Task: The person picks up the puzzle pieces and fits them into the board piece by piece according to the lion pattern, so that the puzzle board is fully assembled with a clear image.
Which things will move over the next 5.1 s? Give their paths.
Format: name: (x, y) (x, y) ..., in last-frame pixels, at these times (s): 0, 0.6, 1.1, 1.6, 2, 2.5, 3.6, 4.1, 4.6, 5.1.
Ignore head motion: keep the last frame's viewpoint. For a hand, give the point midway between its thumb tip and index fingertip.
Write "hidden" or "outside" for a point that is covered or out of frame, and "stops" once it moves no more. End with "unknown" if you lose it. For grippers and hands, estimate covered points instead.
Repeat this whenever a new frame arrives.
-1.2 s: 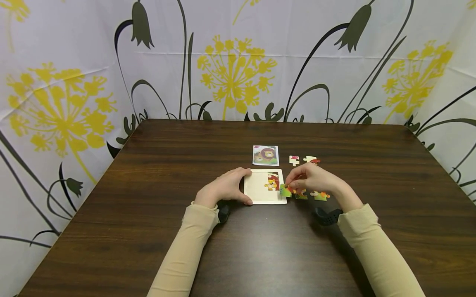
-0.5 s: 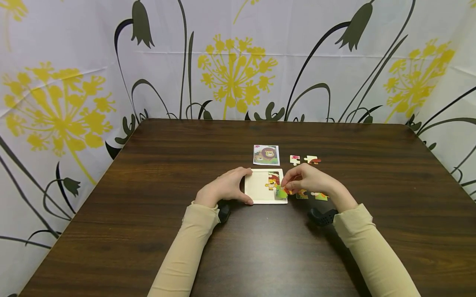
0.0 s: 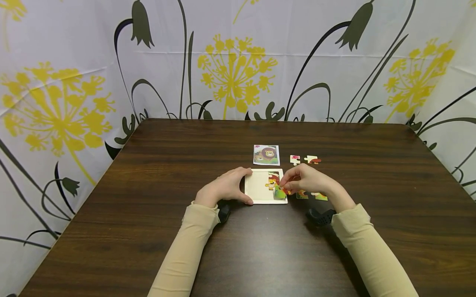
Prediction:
right hand: (274, 188) (272, 188) (270, 188) (266, 189) (264, 189) (264, 185) (264, 189) (263, 185) (259, 184) (266, 183)

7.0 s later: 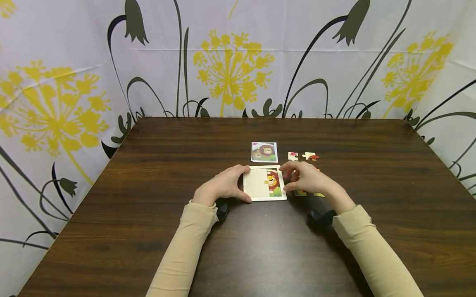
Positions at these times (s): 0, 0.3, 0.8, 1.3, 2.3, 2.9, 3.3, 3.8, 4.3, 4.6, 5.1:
green and yellow edge puzzle piece: (319, 194) (319, 194) (319, 194) (319, 194) (317, 191) (314, 189) (300, 186) (275, 187) (262, 190) stops
right hand: (273, 180) (291, 167) (310, 176) (310, 187) (310, 190) (304, 185) (289, 182) (264, 183) (251, 187) stops

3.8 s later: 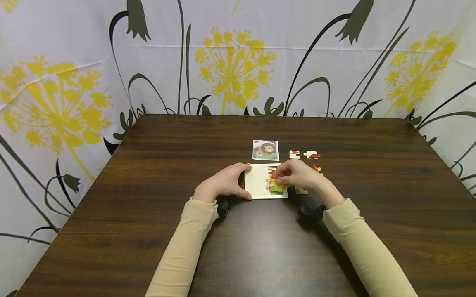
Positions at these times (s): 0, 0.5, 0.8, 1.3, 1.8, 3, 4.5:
green and yellow edge puzzle piece: (276, 186) (264, 189) (264, 190) stops
right hand: (265, 181) (253, 185) (253, 185) (254, 185) (254, 185) (257, 187) (288, 166)

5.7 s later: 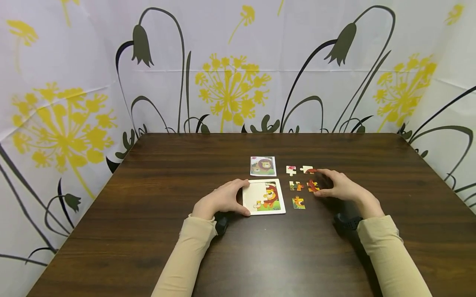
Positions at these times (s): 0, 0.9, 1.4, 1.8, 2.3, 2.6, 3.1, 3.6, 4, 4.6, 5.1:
red and orange lion mane puzzle piece: (313, 186) (312, 186) (312, 185) (313, 186) (314, 187) (314, 188) (315, 190) (309, 187) (286, 186) (271, 188) (263, 192)
right hand: (305, 181) (304, 185) (303, 186) (304, 186) (303, 185) (302, 184) (303, 184) (297, 180) (274, 179) (260, 177) (253, 184)

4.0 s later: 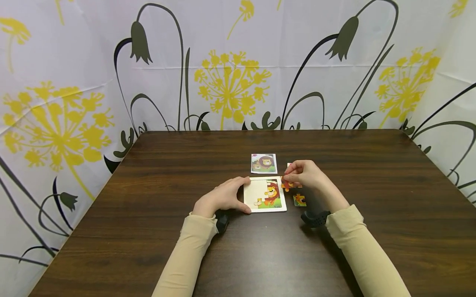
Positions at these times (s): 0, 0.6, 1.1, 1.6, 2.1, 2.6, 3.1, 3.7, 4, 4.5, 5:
red and orange lion mane puzzle piece: (288, 184) (272, 185) (264, 190) stops
right hand: (276, 176) (261, 175) (254, 182) (253, 186) (253, 187) (253, 188) (253, 189) (253, 191) (254, 191) (254, 189) (258, 182)

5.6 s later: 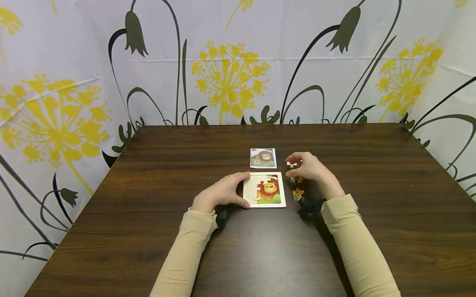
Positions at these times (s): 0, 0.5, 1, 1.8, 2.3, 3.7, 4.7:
cream and dark red edge puzzle piece: (309, 161) (309, 161) (309, 161) (309, 161) (309, 161) (308, 161) (279, 167)
right hand: (277, 167) (285, 165) (293, 161) (303, 161) (302, 162) (300, 161) (270, 164)

